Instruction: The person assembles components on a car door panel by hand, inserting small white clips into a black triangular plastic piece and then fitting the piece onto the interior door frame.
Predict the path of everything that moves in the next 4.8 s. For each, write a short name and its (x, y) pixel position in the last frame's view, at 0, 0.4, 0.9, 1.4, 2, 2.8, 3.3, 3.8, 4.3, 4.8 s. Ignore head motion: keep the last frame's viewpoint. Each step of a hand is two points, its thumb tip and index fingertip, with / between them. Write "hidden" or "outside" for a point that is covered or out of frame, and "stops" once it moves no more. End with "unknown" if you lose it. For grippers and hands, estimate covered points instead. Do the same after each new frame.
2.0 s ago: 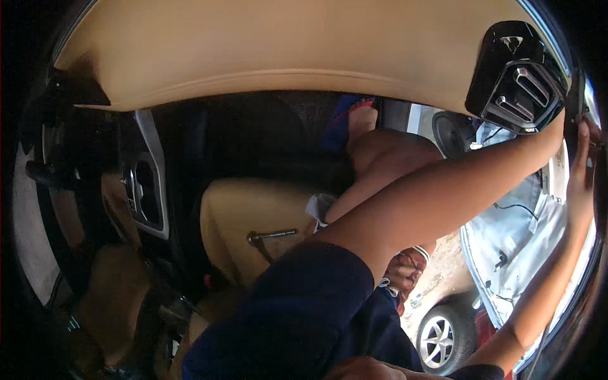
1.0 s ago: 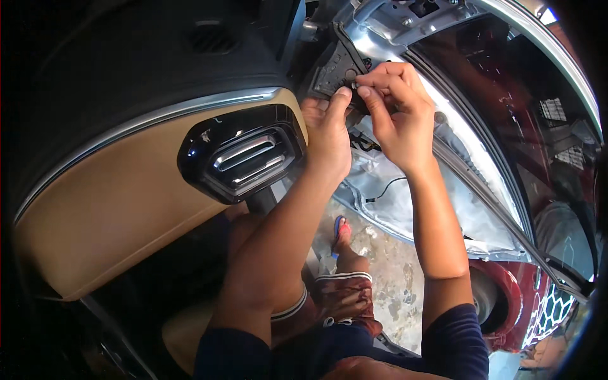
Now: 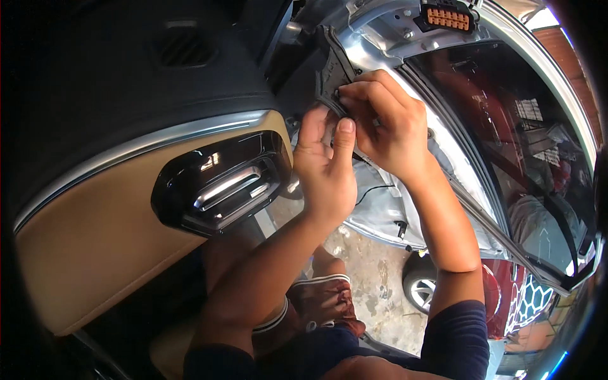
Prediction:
black triangular piece with long rubber seal: (334, 76) (328, 78) (319, 81) (321, 78) (315, 77) (318, 64) (325, 56) (324, 59) (312, 62) (320, 66)
small white clip: (337, 93) hidden hidden hidden hidden hidden hidden hidden hidden (322, 80)
left hand: (349, 124)/(344, 107) (339, 125)/(337, 115) (339, 120)/(334, 103) (332, 121)/(333, 105) (329, 112)/(324, 97) (359, 113)/(337, 86) (350, 101)/(335, 102) (363, 109)/(336, 96) (338, 96)/(321, 86) (329, 94)/(324, 81)
right hand: (354, 105)/(352, 96) (351, 119)/(350, 104) (350, 114)/(338, 95) (348, 107)/(353, 93) (340, 115)/(336, 92) (347, 111)/(348, 83) (352, 106)/(342, 88) (353, 106)/(345, 85) (334, 96)/(335, 81) (346, 95)/(341, 83)

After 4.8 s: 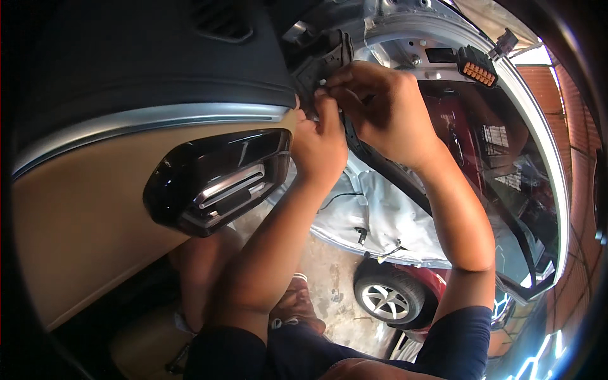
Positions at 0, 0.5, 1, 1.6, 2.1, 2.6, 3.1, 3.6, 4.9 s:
black triangular piece with long rubber seal: (319, 68) (323, 72) (331, 76) (346, 71) outside (330, 47) (335, 82) (289, 68) (306, 83)
small white clip: (322, 83) (332, 89) (349, 98) (355, 85) (344, 68) (334, 52) (336, 90) (291, 85) hidden
small white clip: hidden (361, 78) (361, 237) hidden hidden hidden hidden (299, 244) (332, 119)
left hand: (322, 97)/(319, 83) (338, 99)/(337, 85) (341, 109)/(343, 107) (349, 110)/(333, 67) outside (306, 62)/(318, 45) (310, 110)/(331, 90) (302, 96)/(238, 55) (308, 110)/(297, 93)
right hand: (342, 102)/(340, 89) (350, 87)/(347, 80) (375, 237)/(360, 227) (259, 270)/(255, 272) (259, 268)/(256, 272) (256, 266)/(253, 266) (254, 271)/(255, 273) (298, 253)/(299, 241) (339, 130)/(337, 115)

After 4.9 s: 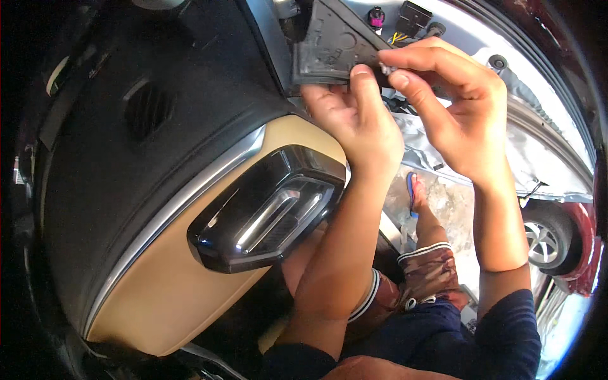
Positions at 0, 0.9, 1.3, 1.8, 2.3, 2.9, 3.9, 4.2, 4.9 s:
black triangular piece with long rubber seal: (333, 46) (346, 50) (348, 49) (342, 47) (342, 49) (338, 54) (329, 50) (333, 47) (332, 56)
small white clip: (385, 68) (359, 57) (357, 58) hidden hidden (361, 62) (340, 66) (346, 70) (342, 80)
left hand: (356, 71)/(334, 60) (392, 91)/(337, 59) (409, 101)/(347, 61) (420, 117)/(368, 87) (415, 120)/(339, 80) (381, 95)/(338, 66) (330, 70)/(345, 62) (320, 69)/(341, 52) (318, 77)/(334, 63)
right hand: (402, 78)/(387, 61) (379, 63)/(375, 54) (387, 66)/(378, 52) (399, 96)/(375, 61) (398, 87)/(376, 62) (391, 94)/(407, 64) (359, 73)/(350, 63) (375, 72)/(364, 62) (375, 81)/(368, 65)

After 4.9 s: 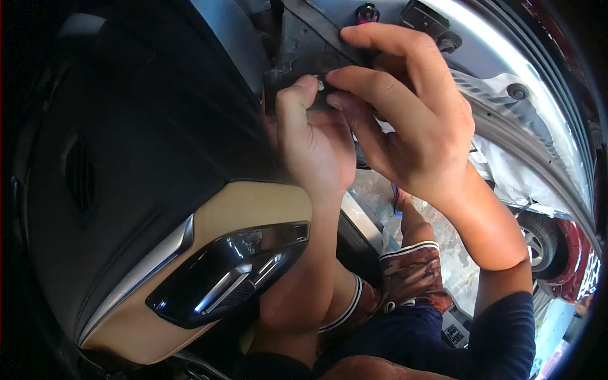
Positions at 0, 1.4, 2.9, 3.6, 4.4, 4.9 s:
black triangular piece with long rubber seal: (306, 57) outside (314, 19) (302, 33) (301, 37) (299, 42)
small white clip: hidden hidden hidden (312, 28) (310, 33) (311, 43)
small white clip: (319, 85) (425, 65) hidden (369, 224) (376, 232) (376, 241)
left hand: (289, 82)/(312, 63) (381, 12)/outside outside outside outside outside
right hand: (357, 90)/(349, 72) (437, 83)/(443, 63) (317, 150)/(335, 122) (376, 228)/(380, 223) (381, 237)/(381, 230) (382, 246)/(383, 241)

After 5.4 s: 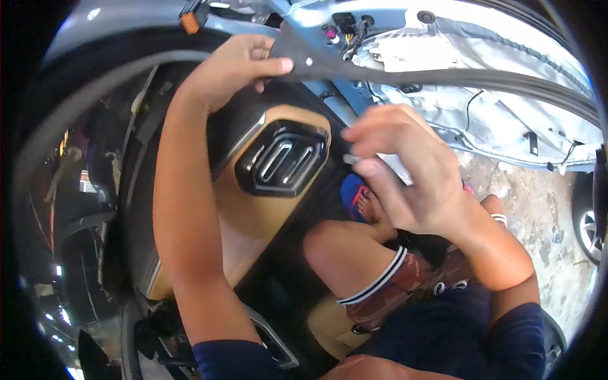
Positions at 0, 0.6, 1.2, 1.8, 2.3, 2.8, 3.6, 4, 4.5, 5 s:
black triangular piece with long rubber seal: (296, 53) (271, 72) (273, 50) (278, 59) (270, 59) (282, 52) (283, 58) (281, 52) (280, 52) (275, 65)
small white clip: (350, 159) (288, 69) (288, 65) (288, 62) (287, 58) (287, 53) (288, 53) (286, 62) (283, 68) hidden
left hand: (294, 68)/(290, 59) (269, 106)/(268, 84) (281, 78)/(283, 66) (290, 81)/(290, 69) (286, 76)/(289, 66) (281, 59)/(286, 60) (281, 59)/(285, 71) (278, 60)/(281, 74) (269, 54)/(274, 74) (272, 55)/(273, 81)
right hand: (364, 164)/(367, 153) (301, 81)/(306, 75) (293, 66)/(300, 60) (300, 62)/(304, 55) (301, 60)/(285, 47) (301, 58)/(300, 50) (302, 52)/(306, 47) (300, 66)/(301, 61) (306, 73)/(304, 62) (305, 77)/(306, 63)

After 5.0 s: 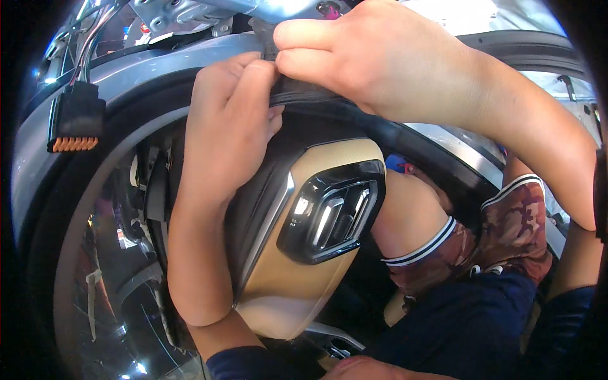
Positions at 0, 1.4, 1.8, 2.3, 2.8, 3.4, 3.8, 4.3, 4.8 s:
black triangular piece with long rubber seal: (275, 76) (263, 78) (276, 73) (272, 74) hidden hidden hidden (266, 53) (266, 53)
small white clip: hidden hidden hidden hidden (377, 270) hidden hidden hidden (487, 279)
left hand: (266, 64)/(283, 98) (302, 70)/(297, 85) (302, 70)/(296, 58) (289, 78)/(282, 57) (376, 262)/(372, 238) (406, 301)/(406, 299) (428, 316)/(429, 313) (417, 306)/(411, 299) (486, 286)/(479, 273)
right hand: (327, 80)/(320, 60) (315, 80)/(305, 62) (321, 77)/(308, 53) (311, 64)/(295, 53) (396, 284)/(387, 257) (457, 296)/(453, 288) (467, 280)/(464, 270) (464, 291)/(458, 284) (494, 285)/(495, 286)

